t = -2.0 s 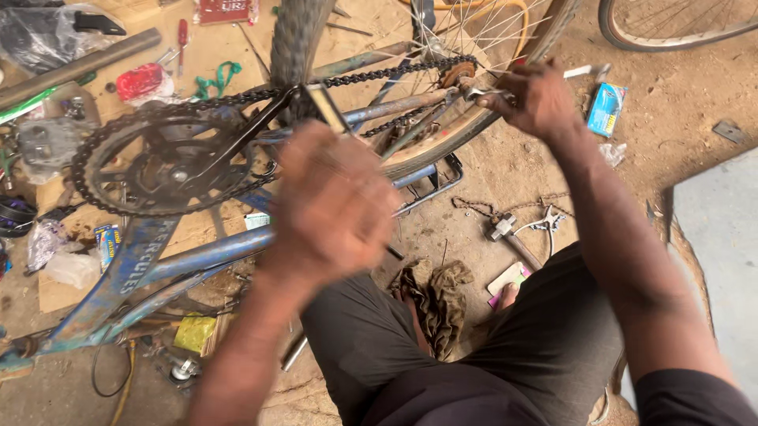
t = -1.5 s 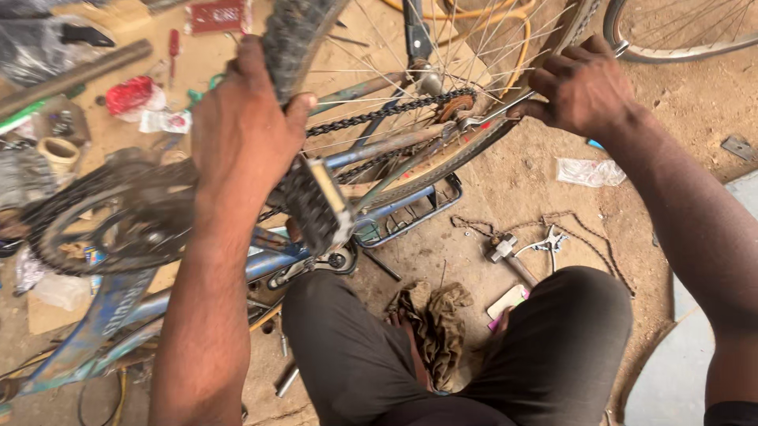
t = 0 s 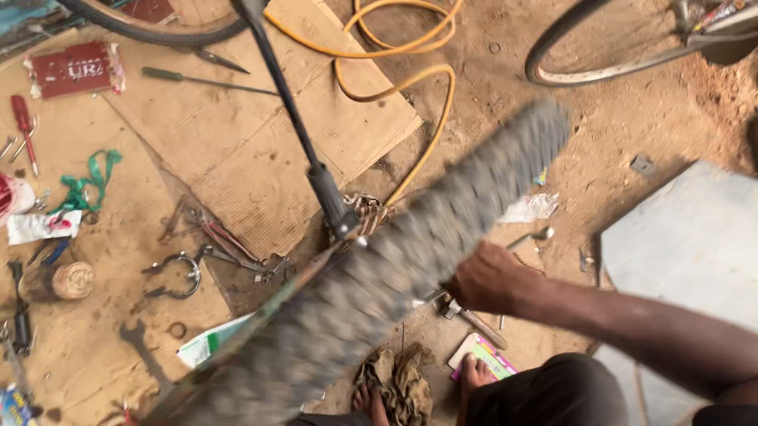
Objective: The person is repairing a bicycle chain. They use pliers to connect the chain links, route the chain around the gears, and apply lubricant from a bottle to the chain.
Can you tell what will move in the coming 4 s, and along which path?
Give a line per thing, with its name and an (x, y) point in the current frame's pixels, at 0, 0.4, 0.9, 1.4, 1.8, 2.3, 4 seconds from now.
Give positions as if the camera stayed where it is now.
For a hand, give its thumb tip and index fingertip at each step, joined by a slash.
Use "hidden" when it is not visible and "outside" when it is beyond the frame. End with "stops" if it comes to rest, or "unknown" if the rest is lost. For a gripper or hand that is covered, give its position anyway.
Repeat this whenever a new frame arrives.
blue bicycle: (255, 355) outside outside outside outside outside outside
long silver wrench: (503, 250) (499, 251) (493, 253) (487, 255) (445, 279) stops
left hand: (240, 385)/(167, 370) outside/(217, 391) (300, 415)/(242, 382) (287, 381)/(229, 351) (285, 403)/(254, 372) outside outside
right hand: (443, 282)/(453, 284) (442, 281)/(451, 279) (426, 284)/(437, 277) (383, 354)/(376, 361) (272, 279)/(298, 296) (220, 340)/(242, 350) unknown

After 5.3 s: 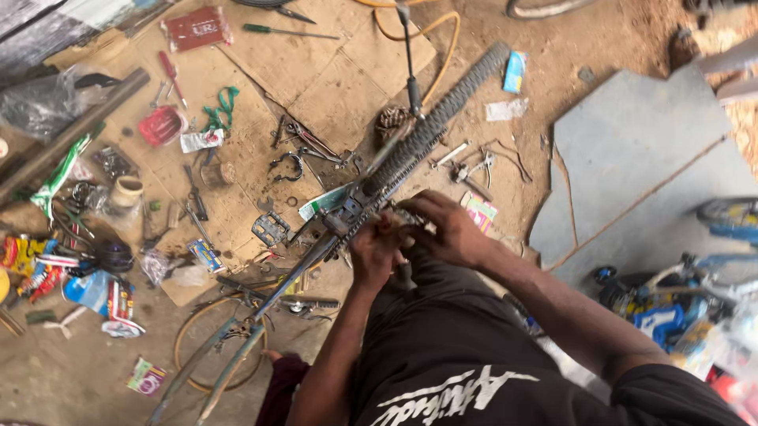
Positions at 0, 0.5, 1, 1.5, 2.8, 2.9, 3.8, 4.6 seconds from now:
blue bicycle: (346, 217) (346, 217) (351, 212) (341, 223) (325, 236) (325, 237) (326, 236) (332, 230)
olive lubricant bottle with red nozzle: (410, 215) (477, 220) (476, 158) (462, 154) (460, 160) stops
left hand: (403, 230)/(398, 222) (459, 238)/(449, 228) (431, 219)/(421, 222) (428, 223)/(416, 229) (390, 250)/(381, 257) (389, 251)/(381, 258) (390, 249)/(382, 258) (407, 234)/(401, 241)
right hand: (409, 234)/(400, 206) (473, 233)/(479, 206) (472, 165)/(484, 151) (454, 162)/(469, 147) (450, 166)/(465, 153) stops

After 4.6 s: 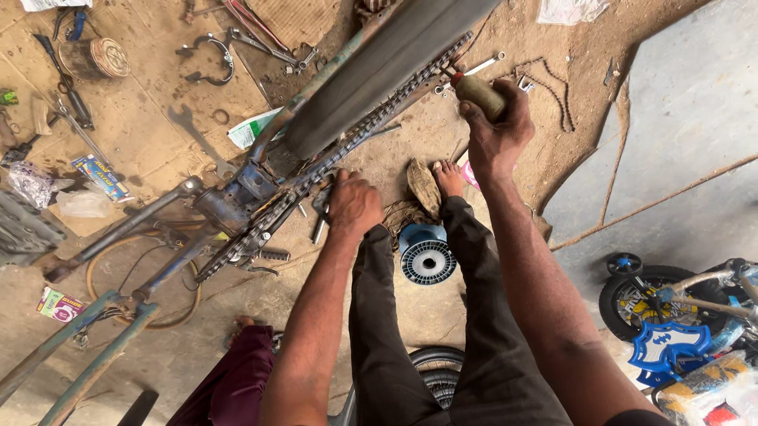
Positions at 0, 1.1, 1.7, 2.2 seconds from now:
left hand: (377, 198)/(366, 208) (408, 191)/(390, 206) (359, 187)/(314, 185) (344, 265)/(334, 216)

